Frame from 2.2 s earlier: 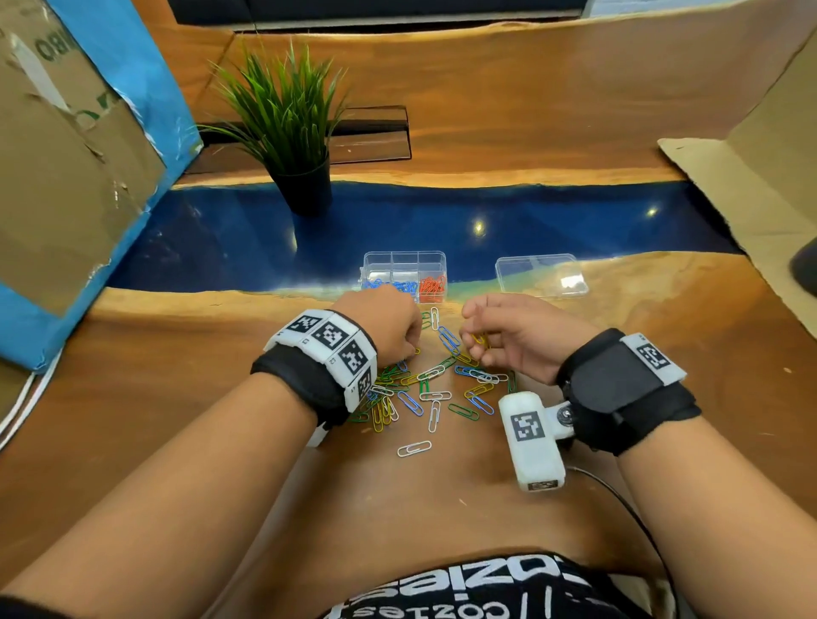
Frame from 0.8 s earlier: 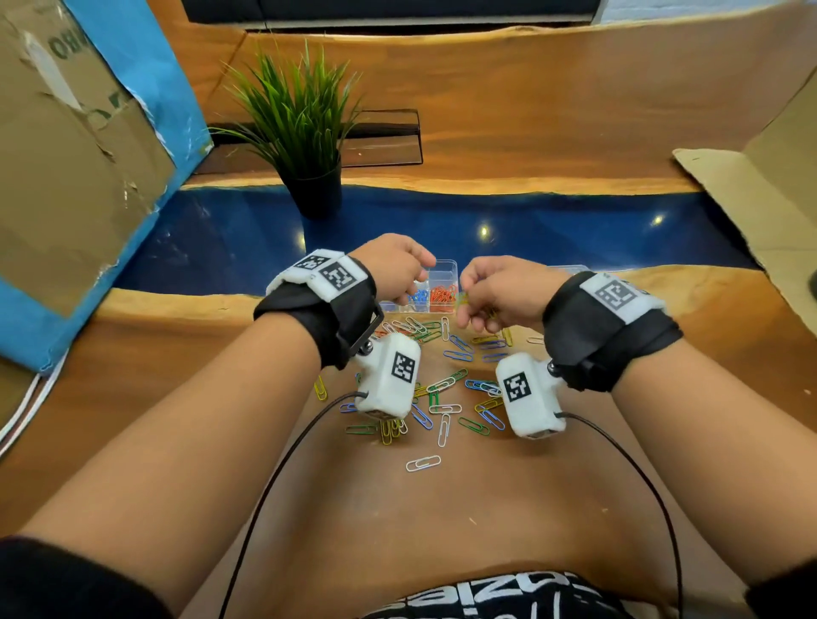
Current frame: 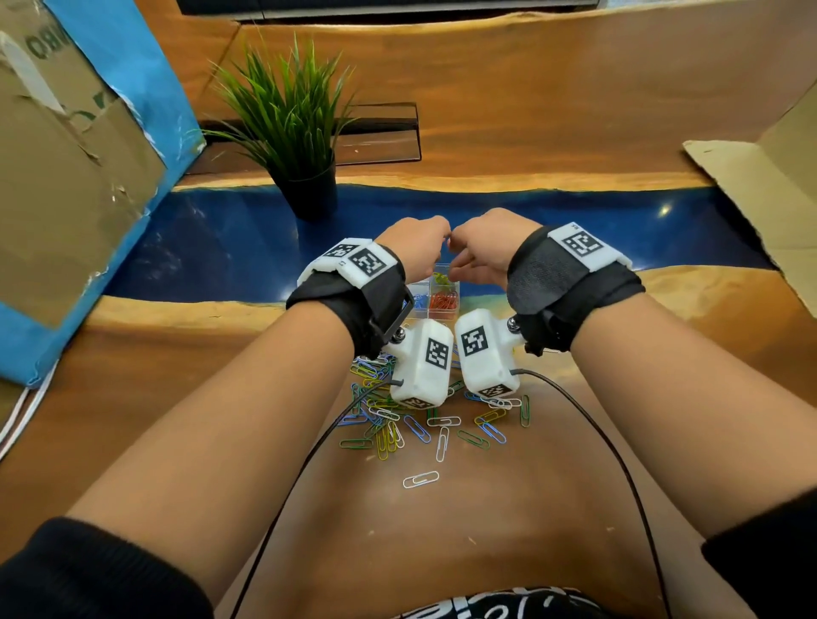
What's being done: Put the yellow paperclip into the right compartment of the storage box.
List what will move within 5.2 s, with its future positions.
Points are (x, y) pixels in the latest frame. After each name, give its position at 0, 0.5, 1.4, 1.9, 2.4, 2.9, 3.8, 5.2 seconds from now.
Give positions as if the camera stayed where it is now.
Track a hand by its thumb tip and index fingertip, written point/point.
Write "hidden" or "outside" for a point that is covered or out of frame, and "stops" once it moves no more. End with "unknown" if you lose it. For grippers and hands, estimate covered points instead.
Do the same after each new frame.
bunch of yellow paperclips: hidden hidden hidden (525, 312) (517, 316) (508, 319) hidden (475, 332)
left hand: (442, 233)/(450, 248) (432, 267)/(437, 279) (386, 390)/(378, 377) (383, 382)/(379, 382) (388, 369)/(388, 368) (357, 352)/(360, 351) (392, 384)/(387, 388) (388, 396)/(380, 389)
right hand: (447, 243)/(448, 242) (485, 278)/(479, 282) (479, 342)/(482, 350) (528, 304)/(520, 296) (506, 330)/(515, 328) (509, 331)/(511, 335) (472, 397)/(480, 413) (454, 324)/(450, 322)

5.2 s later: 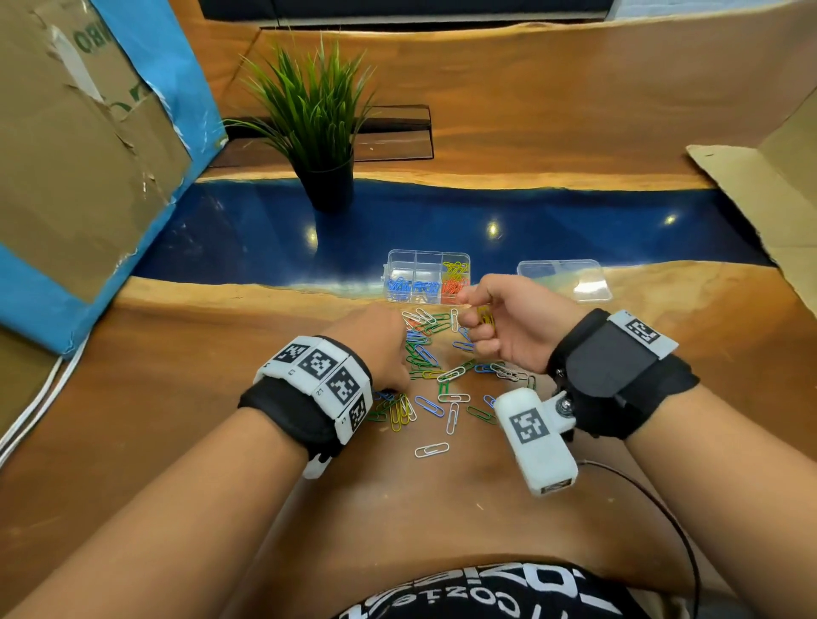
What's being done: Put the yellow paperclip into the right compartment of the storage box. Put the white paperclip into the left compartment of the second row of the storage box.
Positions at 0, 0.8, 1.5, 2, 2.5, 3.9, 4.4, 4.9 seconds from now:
bunch of yellow paperclips: (485, 314) (456, 270) stops
left hand: (401, 373)/(393, 368) (415, 311)/(397, 310) (469, 244)/(481, 246) (423, 273)/(419, 273) (419, 277)/(415, 274) (424, 298)/(420, 279) (431, 292)/(435, 284) (379, 318)/(380, 323)
right hand: (466, 304)/(462, 301) (465, 234)/(467, 231) (512, 252)/(506, 255) (489, 268)/(477, 269) (462, 257)/(462, 259) (453, 255)/(450, 256) (481, 258)/(462, 256) (493, 310)/(493, 301)

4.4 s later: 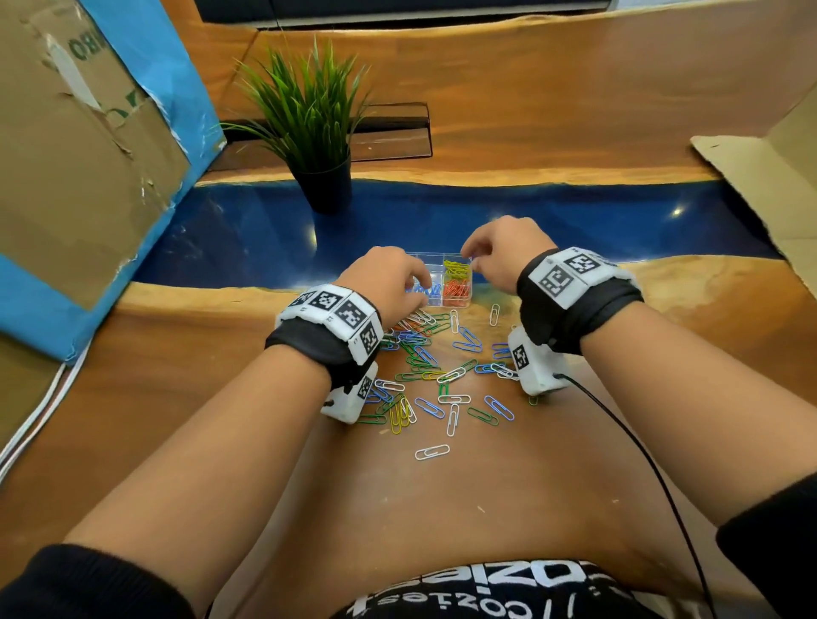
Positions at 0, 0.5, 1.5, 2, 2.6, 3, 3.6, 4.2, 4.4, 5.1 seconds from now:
bunch of white paperclips: hidden hidden (548, 304) (522, 326) (513, 320) (506, 315) (486, 287) (467, 258) (444, 253) (429, 269)
few white paperclips: hidden hidden hidden hidden hidden hidden (353, 289) (396, 259) (409, 250) (427, 270)
left hand: (430, 292)/(434, 284) (378, 320)/(379, 325) (385, 314)/(388, 308) (390, 301)/(391, 312) (410, 329)/(391, 322) (393, 302)/(381, 309) (354, 289)/(362, 285) (409, 248)/(411, 256) (426, 226)/(426, 238) (427, 219)/(429, 223)
right hand: (480, 257)/(461, 255) (493, 309)/(493, 300) (544, 291)/(533, 274) (521, 320)/(513, 321) (497, 328)/(491, 328) (468, 297)/(478, 303) (464, 314)/(488, 316) (458, 237)/(445, 244) (432, 222)/(430, 245) (444, 218)/(446, 223)

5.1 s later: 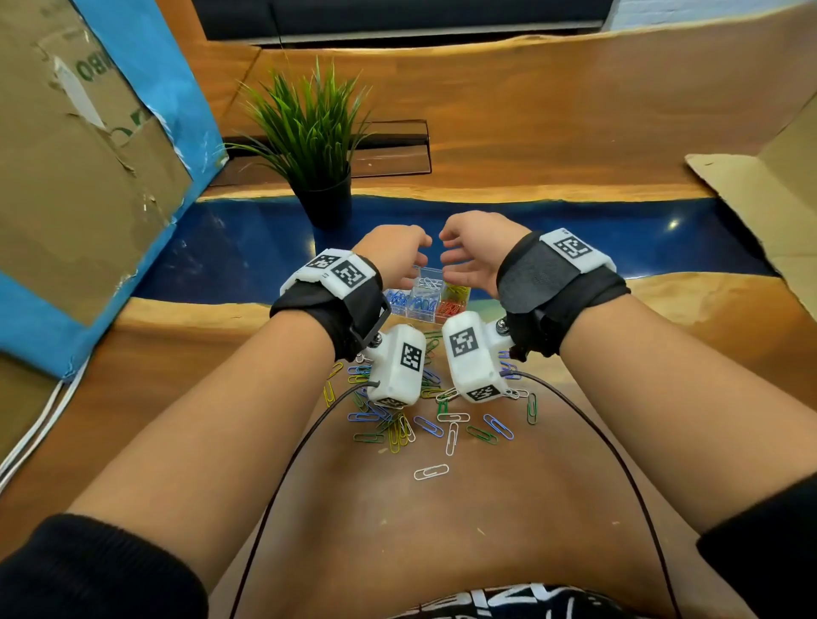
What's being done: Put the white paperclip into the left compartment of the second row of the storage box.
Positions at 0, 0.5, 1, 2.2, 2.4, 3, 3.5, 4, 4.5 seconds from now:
left hand: (426, 237)/(428, 240) (412, 306)/(409, 317) (366, 355)/(378, 356) (368, 351)/(370, 361) (375, 365)/(373, 359) (362, 366)/(366, 367) (361, 397)/(367, 386) (350, 399)/(353, 403) (357, 400)/(359, 397)
right hand: (443, 236)/(445, 240) (454, 298)/(447, 308) (431, 362)/(434, 358) (431, 340)/(421, 342) (432, 337)/(414, 331) (414, 377)/(421, 369) (418, 370)/(417, 371) (404, 342)/(418, 353) (420, 368)/(432, 371)

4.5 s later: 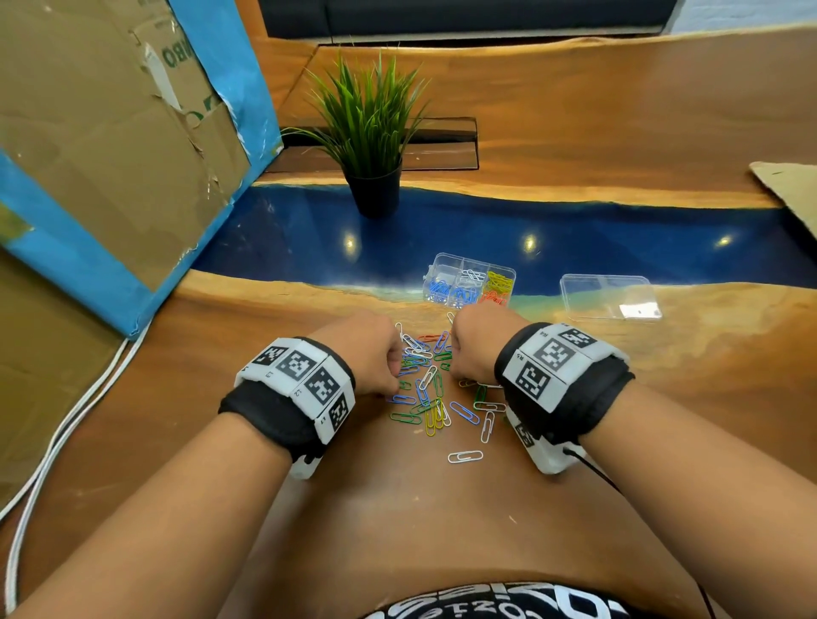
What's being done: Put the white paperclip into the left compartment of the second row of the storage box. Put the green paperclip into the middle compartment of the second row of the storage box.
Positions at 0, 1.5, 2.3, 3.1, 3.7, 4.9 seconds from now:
bunch of green paperclips: hidden (489, 331) (444, 252) (445, 277) stops
left hand: (396, 380)/(398, 377) (407, 332)/(414, 324) (457, 202)/(459, 233) (447, 267)/(438, 290) (428, 284)/(444, 269) (473, 332)/(467, 326)
right hand: (460, 355)/(472, 359) (465, 327)/(449, 314) (453, 207)/(452, 241) (481, 232)/(475, 262) (484, 250)/(478, 269) (503, 329)/(474, 321)

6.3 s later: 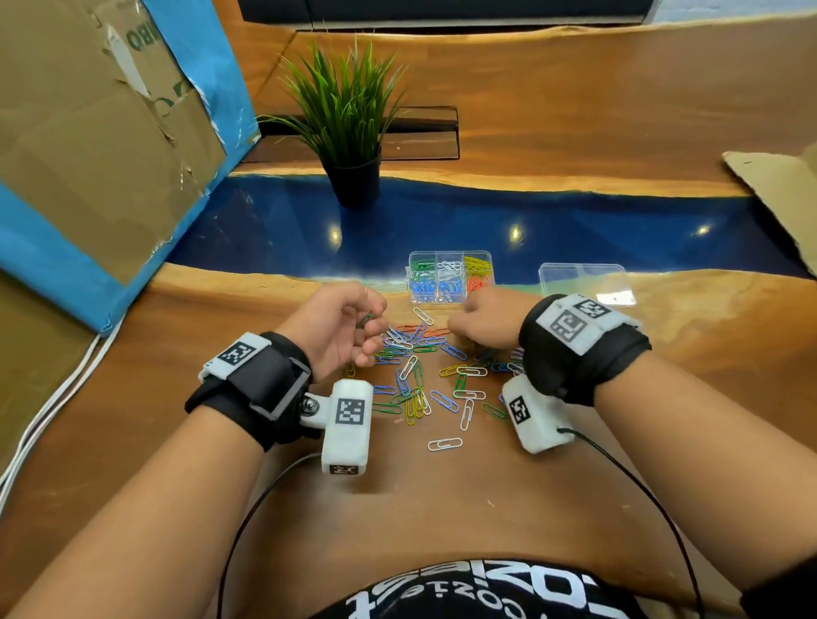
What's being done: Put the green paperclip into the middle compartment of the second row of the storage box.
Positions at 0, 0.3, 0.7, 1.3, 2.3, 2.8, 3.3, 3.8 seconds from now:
bunch of green paperclips: hidden (466, 324) hidden hidden hidden hidden (486, 279) (449, 256)
few green paperclips: (364, 320) hidden hidden hidden (430, 323) (429, 320) (423, 287) (419, 259)
left hand: (376, 308)/(377, 311) (397, 400)/(389, 391) (386, 390)/(388, 396) (397, 355)/(396, 347) (414, 326)/(439, 327) (418, 328)/(418, 334) (389, 296)/(411, 296) (409, 246)/(423, 236)
right hand: (455, 324)/(474, 340) (462, 321)/(455, 310) (406, 378)/(411, 375) (443, 369)/(445, 367) (446, 317)/(422, 317) (440, 328)/(429, 311) (476, 270)/(464, 272) (433, 224)/(430, 239)

